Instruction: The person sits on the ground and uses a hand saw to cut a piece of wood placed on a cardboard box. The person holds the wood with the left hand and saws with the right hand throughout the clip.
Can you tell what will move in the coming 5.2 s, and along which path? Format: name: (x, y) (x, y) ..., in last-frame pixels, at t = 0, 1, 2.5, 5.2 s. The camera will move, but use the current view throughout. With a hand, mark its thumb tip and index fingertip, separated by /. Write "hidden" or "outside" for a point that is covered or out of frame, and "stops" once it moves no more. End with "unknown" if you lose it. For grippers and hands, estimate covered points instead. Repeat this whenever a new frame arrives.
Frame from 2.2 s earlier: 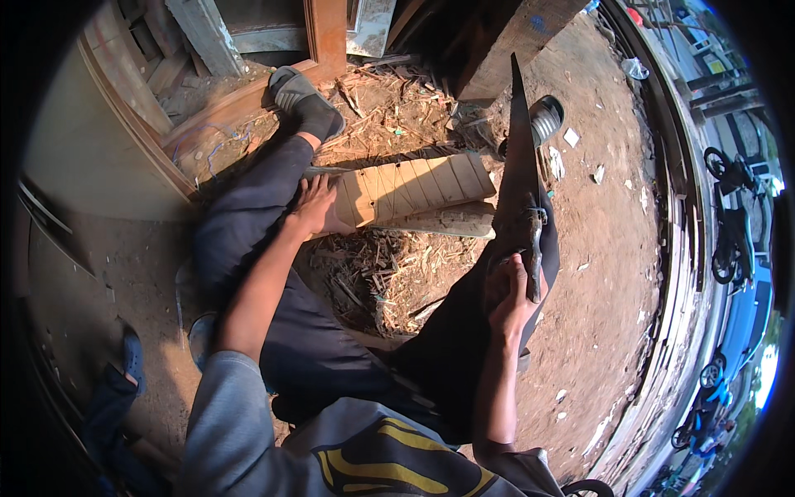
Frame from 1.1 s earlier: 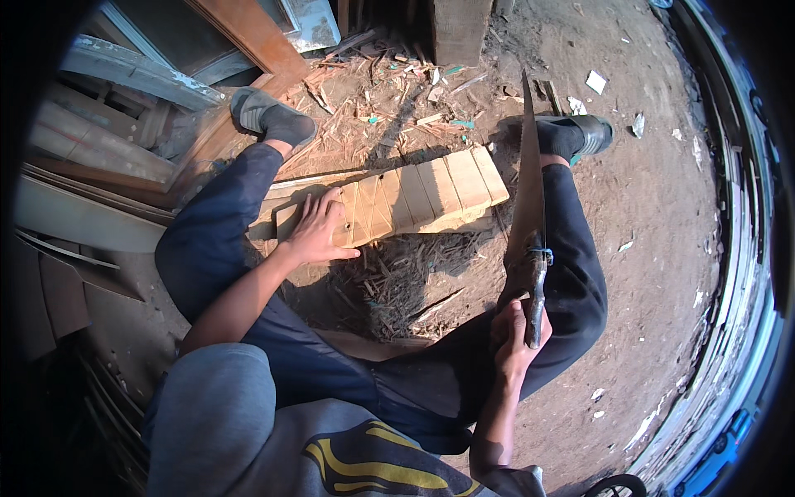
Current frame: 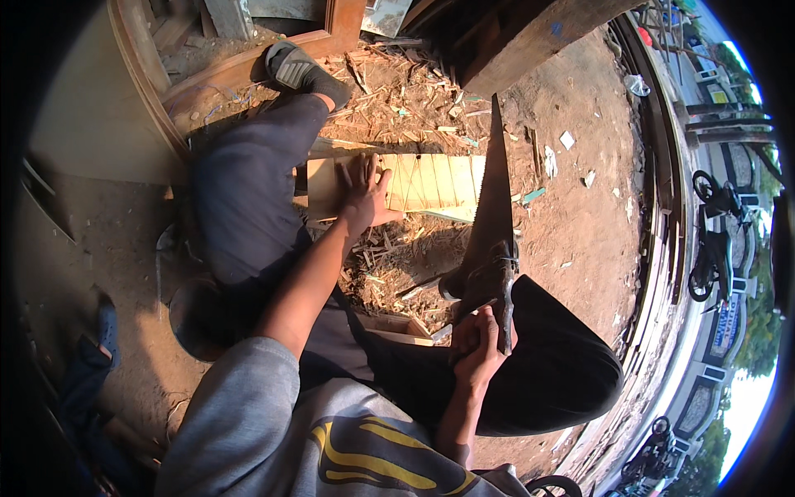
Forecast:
hand saw with dark handle: (494, 226) (467, 216) (436, 214) (431, 208)
left hand: (398, 217)/(385, 169) (339, 189)/(370, 153) (391, 181)/(383, 149) (394, 185)/(382, 152)
right hand: (488, 307)/(483, 322) (455, 273)/(457, 288) (433, 274)/(431, 283) (433, 266)/(431, 275)

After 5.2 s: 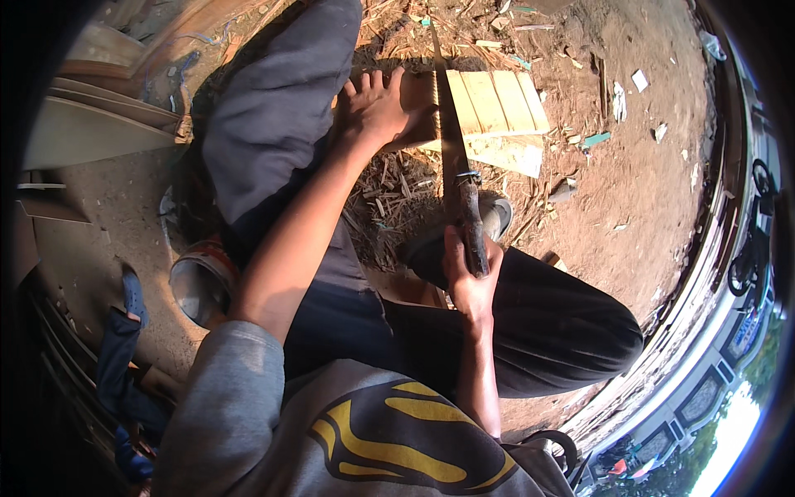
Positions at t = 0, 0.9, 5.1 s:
hand saw with dark handle: (456, 155) (457, 160) (456, 138)
left hand: (413, 113)/(397, 71) (419, 107)/(400, 65) (385, 108)/(402, 69)
right hand: (451, 239)/(448, 246) (454, 238)/(453, 256) (448, 214)/(447, 226)

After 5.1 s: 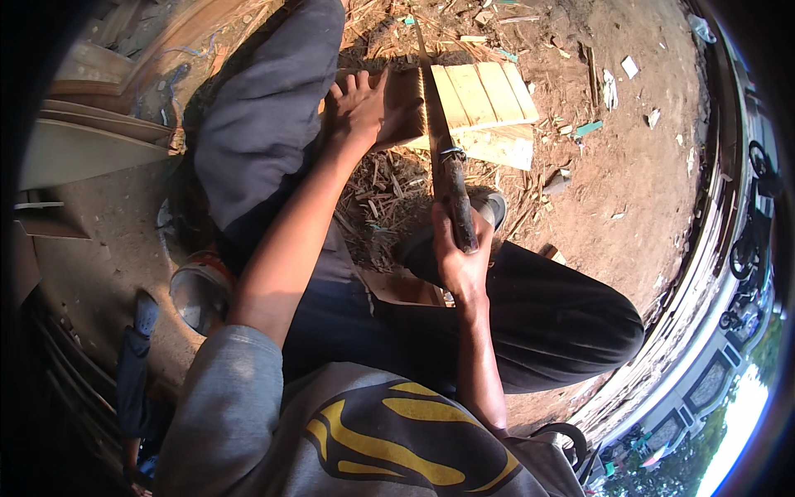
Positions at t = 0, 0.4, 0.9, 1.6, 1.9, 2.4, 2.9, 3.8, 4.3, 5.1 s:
hand saw with dark handle: (442, 137) (441, 134) (442, 143) (442, 130) (443, 122) (441, 111) (442, 132) (449, 137) (444, 125) (442, 132)
right hand: (438, 213)/(438, 225) (436, 209)/(436, 220) (440, 216)/(438, 228) (442, 203)/(439, 220) (446, 196)/(446, 215) (444, 187)/(440, 199) (444, 202)/(442, 218) (448, 203)/(446, 219) (447, 200)/(443, 210) (442, 206)/(439, 217)

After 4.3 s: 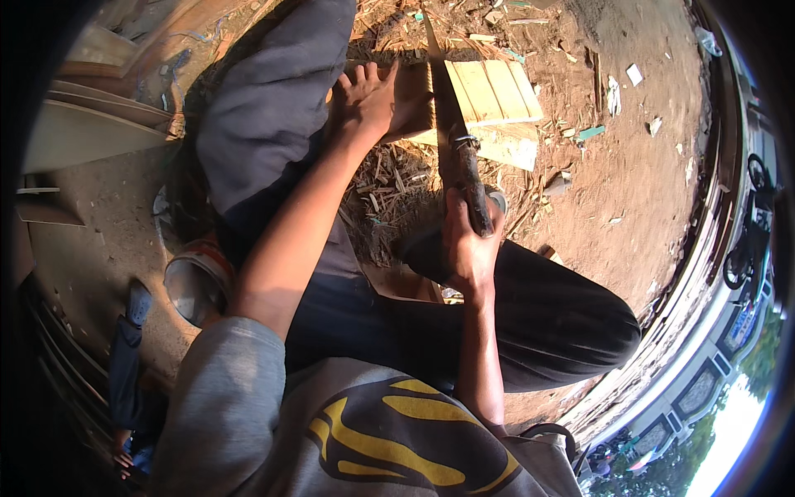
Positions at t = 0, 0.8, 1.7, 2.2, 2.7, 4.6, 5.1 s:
right hand: (452, 201)/(448, 211) (447, 206)/(444, 218) (452, 188)/(446, 198) (453, 183)/(449, 199) (449, 196)/(445, 213) (443, 207)/(440, 217) (444, 200)/(441, 209)

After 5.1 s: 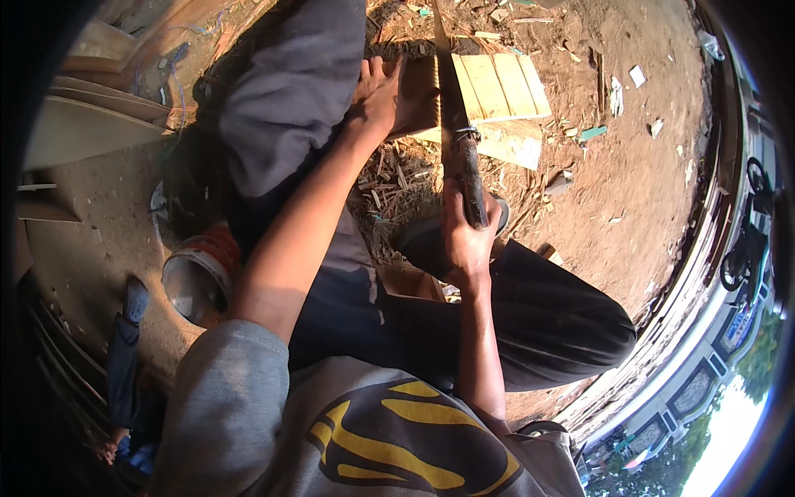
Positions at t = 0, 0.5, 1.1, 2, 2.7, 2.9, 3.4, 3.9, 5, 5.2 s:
hand saw with dark handle: (456, 116) (456, 109) (453, 102) (455, 97) (454, 148) (453, 102) (452, 100) (451, 93) (454, 115) (458, 157)
left hand: (388, 92)/(404, 57) (388, 90)/(403, 52) (387, 86)/(398, 53) (384, 90)/(389, 54) (384, 95)/(404, 54) (385, 90)/(393, 49) (389, 85)/(387, 50) (378, 85)/(378, 52) (389, 91)/(402, 54) (388, 89)/(407, 53)
right hand: (448, 193)/(446, 202) (448, 187)/(445, 192) (446, 173)/(443, 181) (449, 162)/(447, 176) (445, 221)/(447, 229) (447, 172)/(446, 182) (446, 174)/(445, 184) (442, 164)/(441, 175) (445, 183)/(442, 191) (446, 224)/(445, 236)

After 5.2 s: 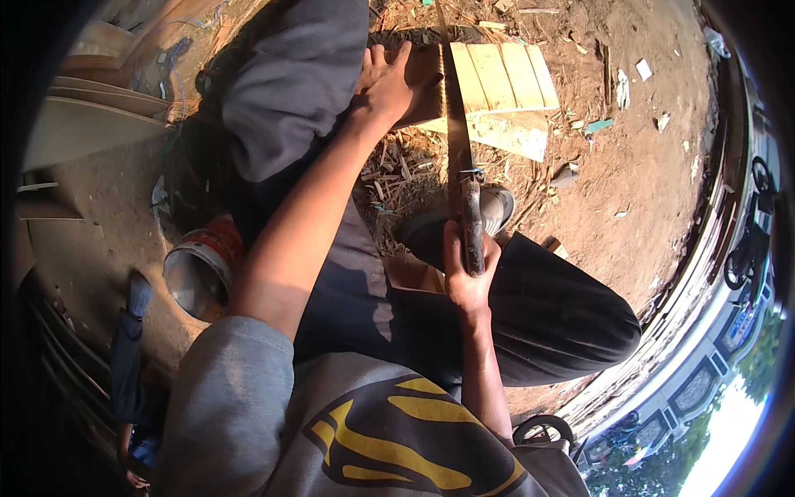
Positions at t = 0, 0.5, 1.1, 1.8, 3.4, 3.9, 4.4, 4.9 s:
hand saw with dark handle: (461, 147) (459, 148) (456, 132) (452, 82) (461, 100) (457, 112) (461, 124) (459, 110)
left hand: (388, 78)/(407, 41) (398, 82)/(405, 39) (395, 79)/(404, 39) (384, 71)/(400, 39) (382, 54)/(384, 58) (386, 56)/(392, 57) (376, 49)/(373, 54) (390, 47)/(392, 53)
right hand: (449, 217)/(448, 229) (450, 219)/(448, 232) (447, 204)/(447, 212) (447, 149)/(444, 161) (470, 163)/(459, 191) (465, 179)/(461, 209) (467, 191)/(458, 217) (468, 175)/(457, 203)

